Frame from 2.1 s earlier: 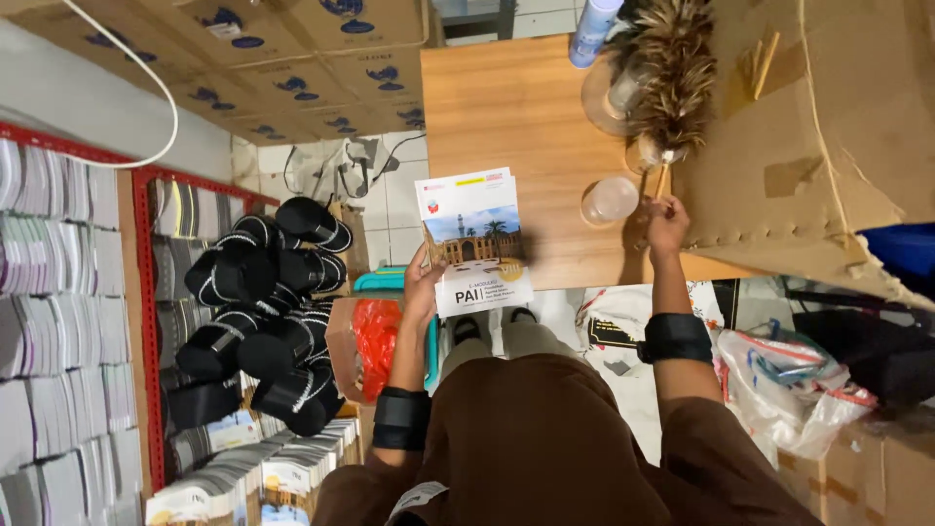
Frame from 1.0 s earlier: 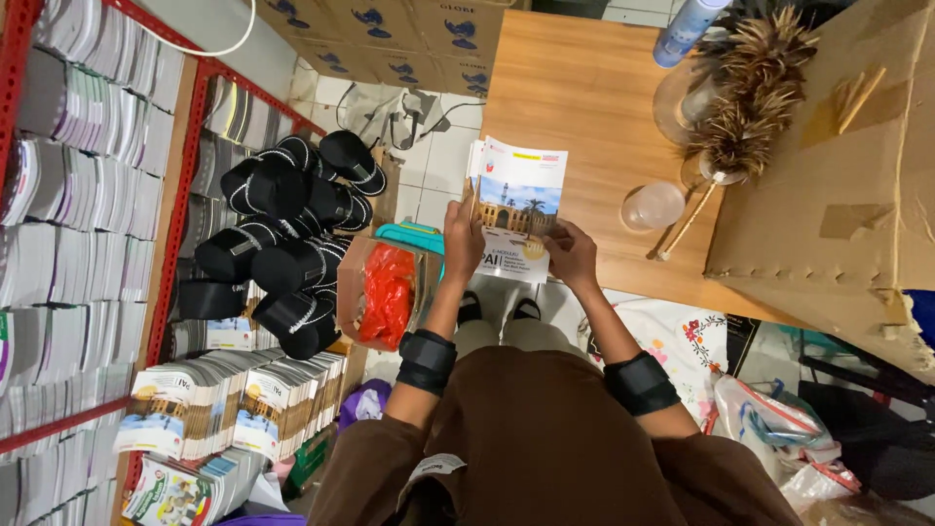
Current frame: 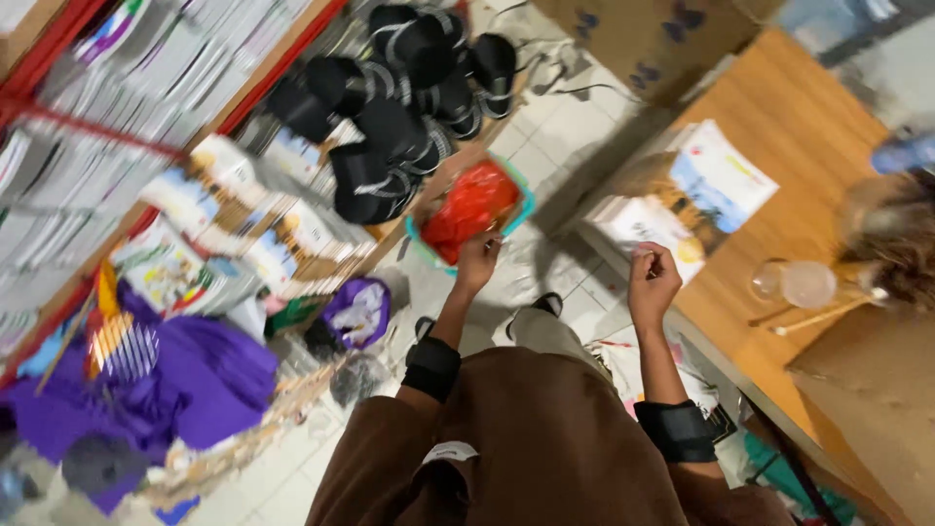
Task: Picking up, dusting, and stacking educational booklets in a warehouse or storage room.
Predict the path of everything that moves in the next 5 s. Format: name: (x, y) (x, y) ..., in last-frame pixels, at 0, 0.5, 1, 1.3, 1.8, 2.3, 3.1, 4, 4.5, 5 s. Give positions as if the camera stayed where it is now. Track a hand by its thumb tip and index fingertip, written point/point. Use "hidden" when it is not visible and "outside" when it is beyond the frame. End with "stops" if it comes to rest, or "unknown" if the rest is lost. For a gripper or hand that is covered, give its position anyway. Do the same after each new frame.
white PAI booklet: (289, 245) (289, 245) (289, 245) (289, 245) (289, 245) (280, 247) (288, 278) (338, 276) (483, 280) (617, 272)
left hand: (499, 238)/(499, 233) (346, 309)/(351, 305) (295, 338)/(299, 334) (289, 322)/(292, 317) (270, 283)/(257, 283) (266, 283)/(258, 287) (301, 284)/(306, 281) (331, 283)/(336, 263) (453, 283)/(463, 250) (580, 276)/(585, 243)
right hand: (639, 249)/(640, 246) (467, 256)/(466, 256) (361, 254)/(358, 255) (328, 241)/(325, 237) (323, 240)/(321, 217) (332, 245)/(336, 222) (320, 282)/(330, 275) (373, 289)/(375, 280) (504, 313)/(507, 308) (752, 325)/(740, 322)

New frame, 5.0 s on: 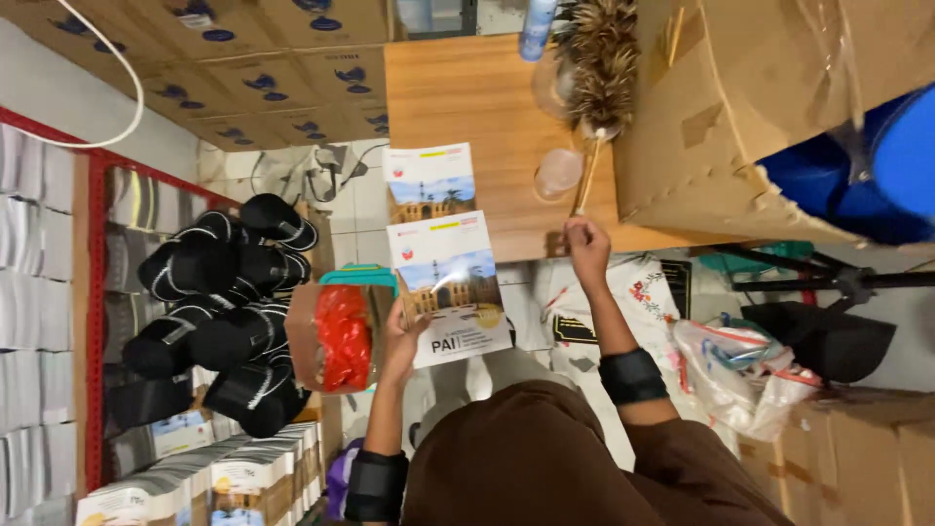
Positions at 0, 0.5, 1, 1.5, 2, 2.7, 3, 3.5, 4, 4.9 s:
brown feather duster: (602, 76) (595, 82) (619, 77) (469, 258) (455, 219) (452, 254) (508, 149) (614, 80) (609, 82) (607, 88)
white PAI booklet: (449, 288) (457, 241) (449, 232) (421, 211) (412, 221) (421, 198) (430, 206) (442, 203) (450, 209) (437, 211)
left hand: (431, 315)/(415, 289) (441, 268)/(424, 242) (431, 260)/(414, 235) (401, 248)/(393, 222) (387, 249)/(383, 223) (398, 248)/(394, 230) (412, 239)/(399, 209) (424, 238)/(410, 211) (430, 246)/(418, 218) (417, 224)/(413, 214)
right hand: (573, 222)/(566, 228) (583, 174)/(602, 166) (617, 179)/(616, 172) (583, 276)/(590, 295) (560, 280)/(553, 291) (575, 278)/(573, 291) (604, 227)/(605, 250) (601, 177)/(598, 169) (584, 187)/(607, 161) (482, 232)/(483, 220)

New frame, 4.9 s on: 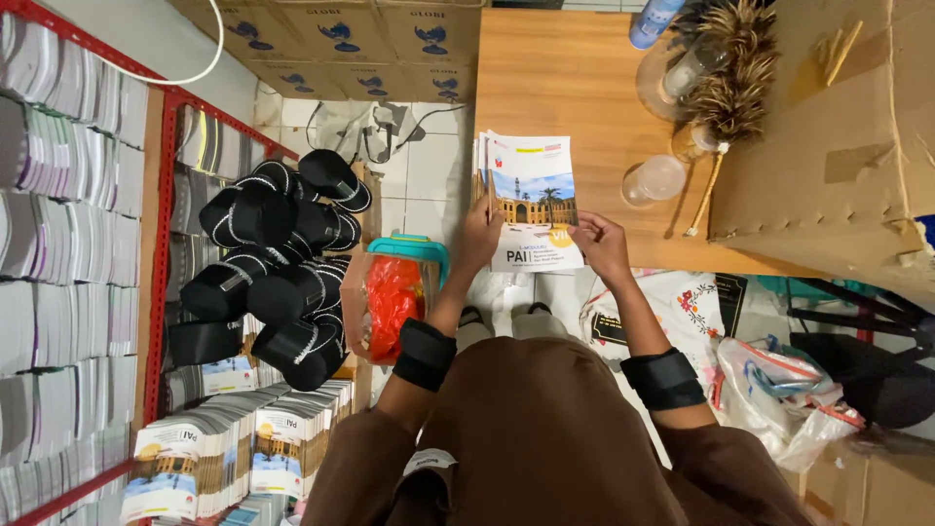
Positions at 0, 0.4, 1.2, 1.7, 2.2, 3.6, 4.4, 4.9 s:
white PAI booklet: (532, 203) (528, 203) (526, 201) (528, 180) stops
left hand: (502, 211)/(499, 200) (491, 210)/(480, 184) (487, 214)/(471, 186) (442, 266)/(436, 249) (391, 390)/(390, 378) (320, 510)/(327, 501) (319, 475)/(337, 470) (315, 456)/(318, 448)
right hand: (569, 229)/(570, 215) (559, 228)/(570, 205) (559, 229)/(568, 204) (557, 224)/(570, 202) (561, 236)/(573, 244) (300, 451)/(308, 445) (320, 412)/(317, 402) (316, 432)/(317, 415)

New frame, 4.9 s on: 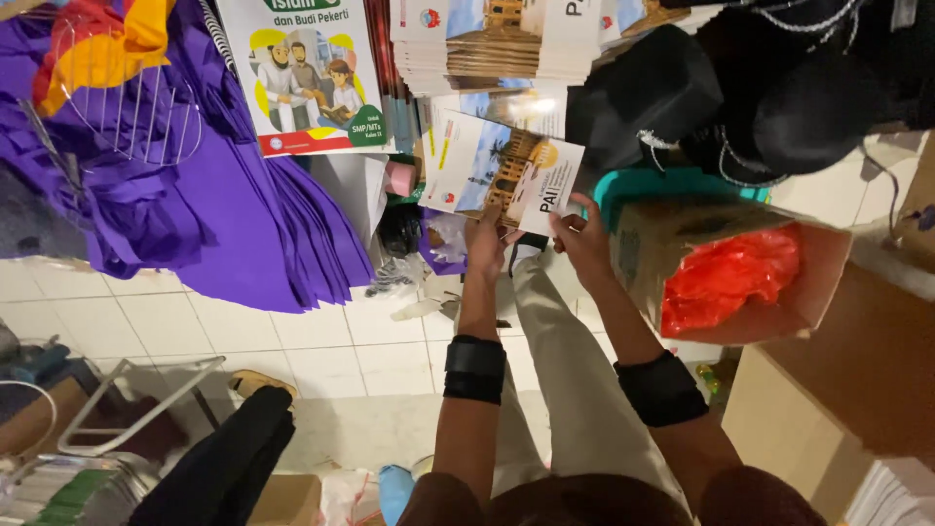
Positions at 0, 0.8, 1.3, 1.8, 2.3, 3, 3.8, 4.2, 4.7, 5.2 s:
white PAI booklet: (503, 172) (599, 364) (771, 472) outside outside outside outside outside outside outside
left hand: (496, 202)/(502, 196) (555, 365)/(564, 342) (723, 437)/(729, 413) outside outside outside outside outside outside outside
right hand: (552, 216)/(568, 199) (646, 397)/(634, 382) outside/(774, 521) outside outside outside outside outside outside outside

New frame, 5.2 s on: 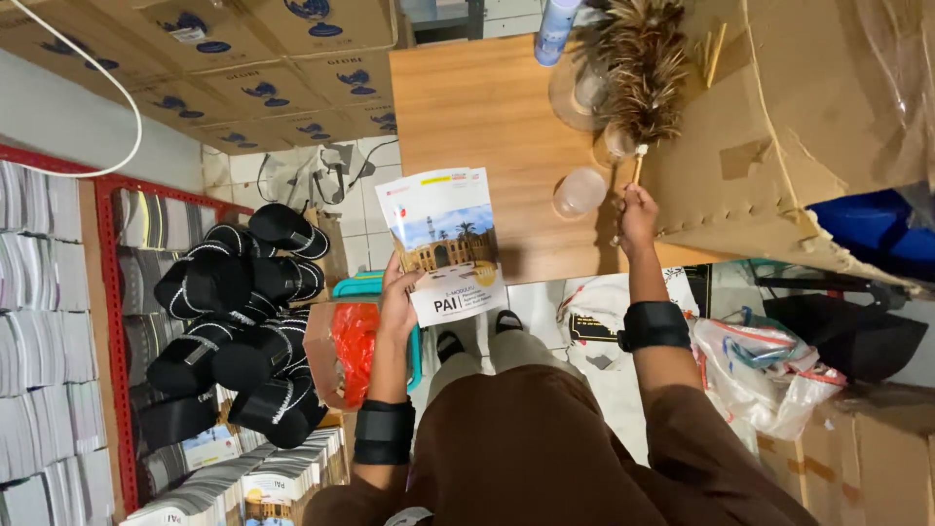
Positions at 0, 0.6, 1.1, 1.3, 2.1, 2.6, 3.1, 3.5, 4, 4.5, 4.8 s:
white PAI booklet: (444, 245) (475, 233) (493, 236) (476, 240) (456, 240) stops
stack of PAI booklets: (437, 250) (437, 250) (437, 250) (437, 250) (437, 250) (437, 250) (437, 250) (437, 250) (437, 250) (445, 242) (447, 233)
left hand: (421, 272)/(412, 239) (447, 267)/(440, 237) (461, 262)/(450, 233) (447, 262)/(430, 235) (422, 258)/(405, 230) (421, 255)/(406, 231) (422, 258)/(406, 230) (409, 258)/(396, 237) (405, 277)/(425, 271) stops
right hand: (629, 185)/(618, 187) (608, 200)/(619, 182) (554, 221)/(516, 232) (510, 247)/(503, 230) (491, 250)/(496, 223) (494, 251)/(498, 222) (497, 248)/(500, 220) (516, 246)/(525, 227) (528, 273)/(513, 266) (520, 268)/(491, 270) (517, 263)/(492, 267)

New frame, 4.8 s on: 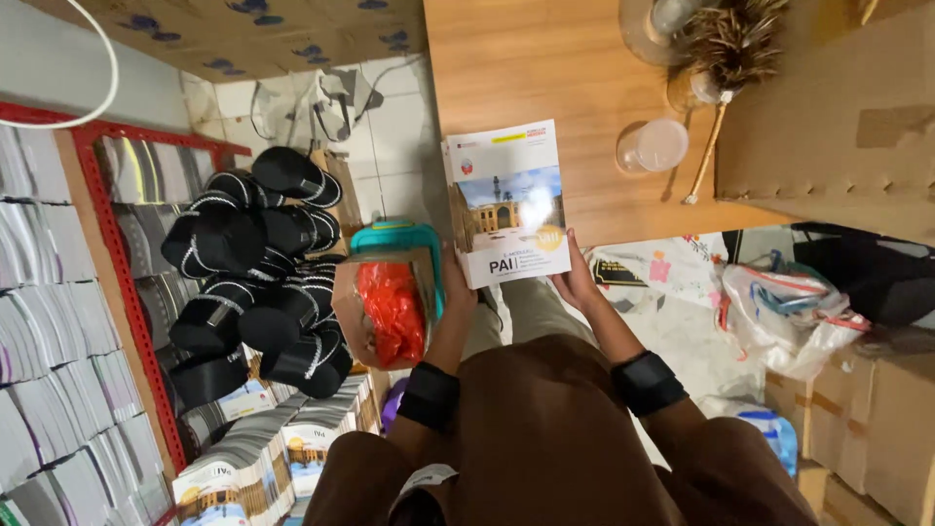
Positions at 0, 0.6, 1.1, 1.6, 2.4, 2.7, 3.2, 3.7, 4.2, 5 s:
white PAI booklet: (508, 203) (510, 153) (512, 62) (503, 14) outside outside outside outside outside hidden
stack of PAI booklets: (507, 206) (510, 148) (514, 53) (505, 4) outside outside stops
white PAI booklet: hidden hidden (505, 184) (505, 184) (505, 184) (505, 184) (501, 190) (513, 192) (509, 179) outside
left hand: (445, 244)/(467, 235) (445, 204)/(462, 197) (447, 134)/(461, 129) (439, 94)/(456, 94) (434, 67)/(452, 73) (449, 156)/(454, 168) (477, 235)/(464, 227) (494, 230)/(479, 218) (470, 234)/(468, 217) (453, 34)/(439, 9)
right hand: (572, 230)/(541, 233) (575, 183)/(548, 193) (579, 92)/(548, 113) (569, 44)/(539, 71) (579, 37)/(541, 59) (573, 127)/(550, 140) (548, 203)/(543, 203) (537, 227)/(542, 207) (541, 206)/(530, 197) (531, 17)/outside

